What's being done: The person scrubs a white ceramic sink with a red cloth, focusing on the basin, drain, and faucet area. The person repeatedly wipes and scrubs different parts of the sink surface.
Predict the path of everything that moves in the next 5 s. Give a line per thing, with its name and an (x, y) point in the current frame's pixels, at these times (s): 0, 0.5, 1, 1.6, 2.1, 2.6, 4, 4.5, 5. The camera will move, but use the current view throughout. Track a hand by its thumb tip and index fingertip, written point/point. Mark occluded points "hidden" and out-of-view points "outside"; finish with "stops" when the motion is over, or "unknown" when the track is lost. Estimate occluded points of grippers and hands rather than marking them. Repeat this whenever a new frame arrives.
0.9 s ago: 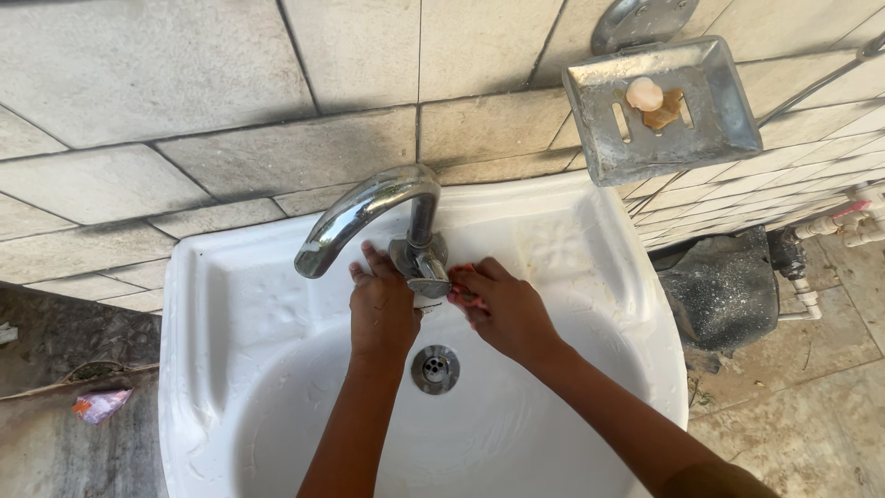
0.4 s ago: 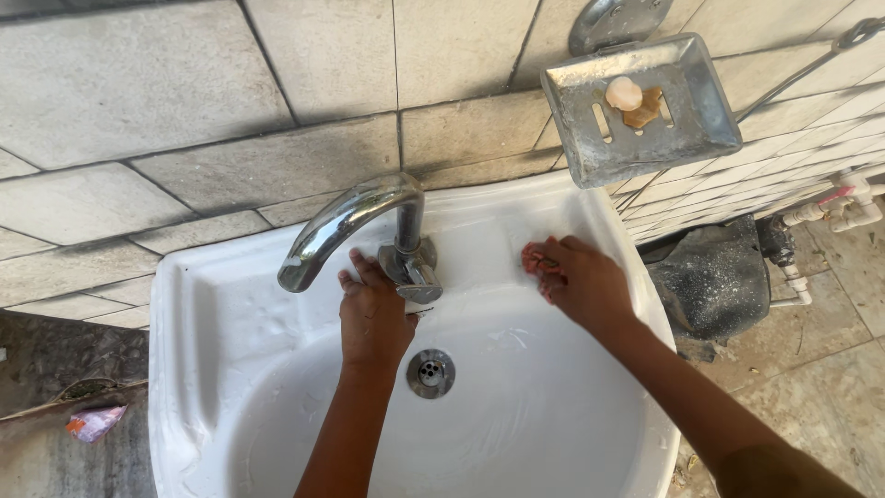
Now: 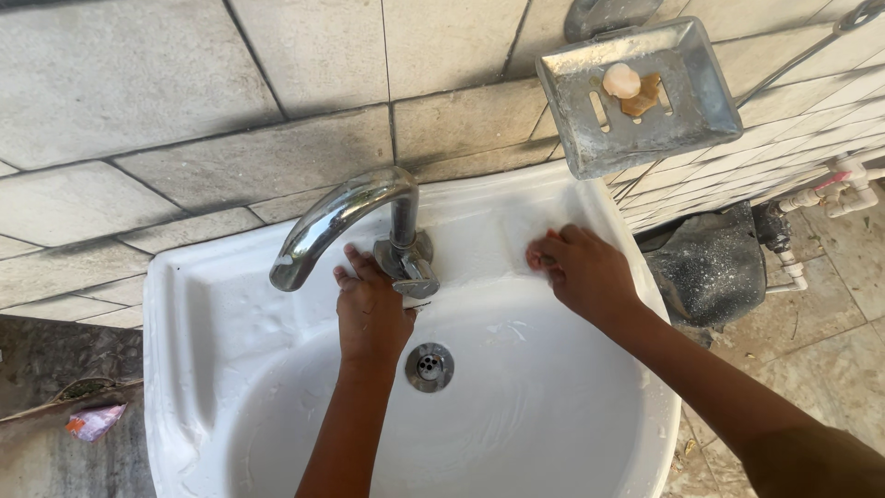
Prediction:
red cloth: (542, 255) (512, 226) (533, 218) (571, 262) (560, 247) (532, 219) (534, 248) (559, 238) (532, 214)
right hand: (550, 266)/(536, 250) (518, 242)/(515, 243) (547, 232)/(533, 219) (577, 276)/(564, 259) (570, 260)/(555, 243) (545, 232)/(535, 215) (544, 260)/(534, 242) (562, 252)/(552, 246) (536, 232)/(537, 213)

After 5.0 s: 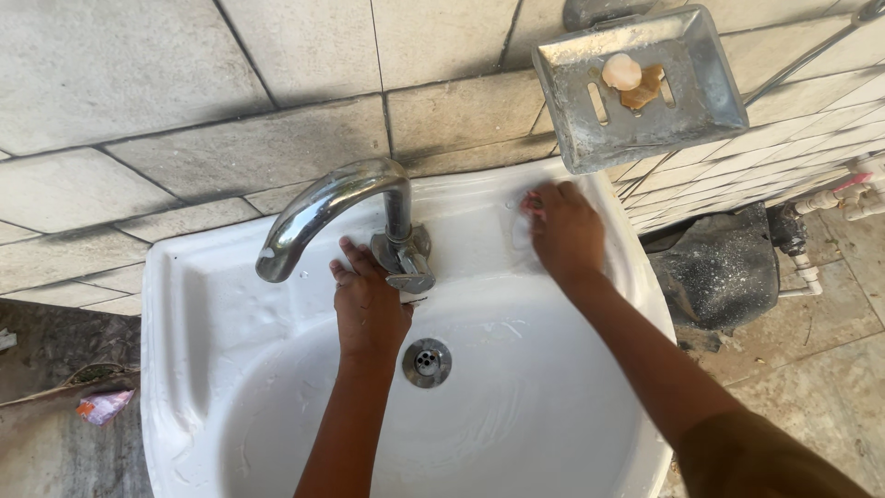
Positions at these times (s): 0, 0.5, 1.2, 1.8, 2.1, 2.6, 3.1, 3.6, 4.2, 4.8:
red cloth: (532, 208) (448, 248) (542, 216) (518, 255) (514, 218) (523, 256) (466, 274) (587, 290) (630, 201) (632, 223)
left hand: (404, 305)/(363, 245) (404, 305)/(369, 244) (407, 305)/(365, 243) (408, 305)/(365, 245) (408, 302)/(364, 243) (408, 300)/(366, 243) (411, 297)/(368, 241) (410, 298)/(364, 242) (524, 302)/(542, 265) (530, 274)/(551, 240)
right hand: (536, 226)/(537, 206) (458, 245)/(459, 230) (544, 230)/(546, 214) (528, 253)/(528, 238) (520, 233)/(522, 217) (534, 252)/(537, 234) (482, 281)/(476, 251) (600, 306)/(579, 282) (626, 205)/(618, 188) (634, 235)/(625, 201)

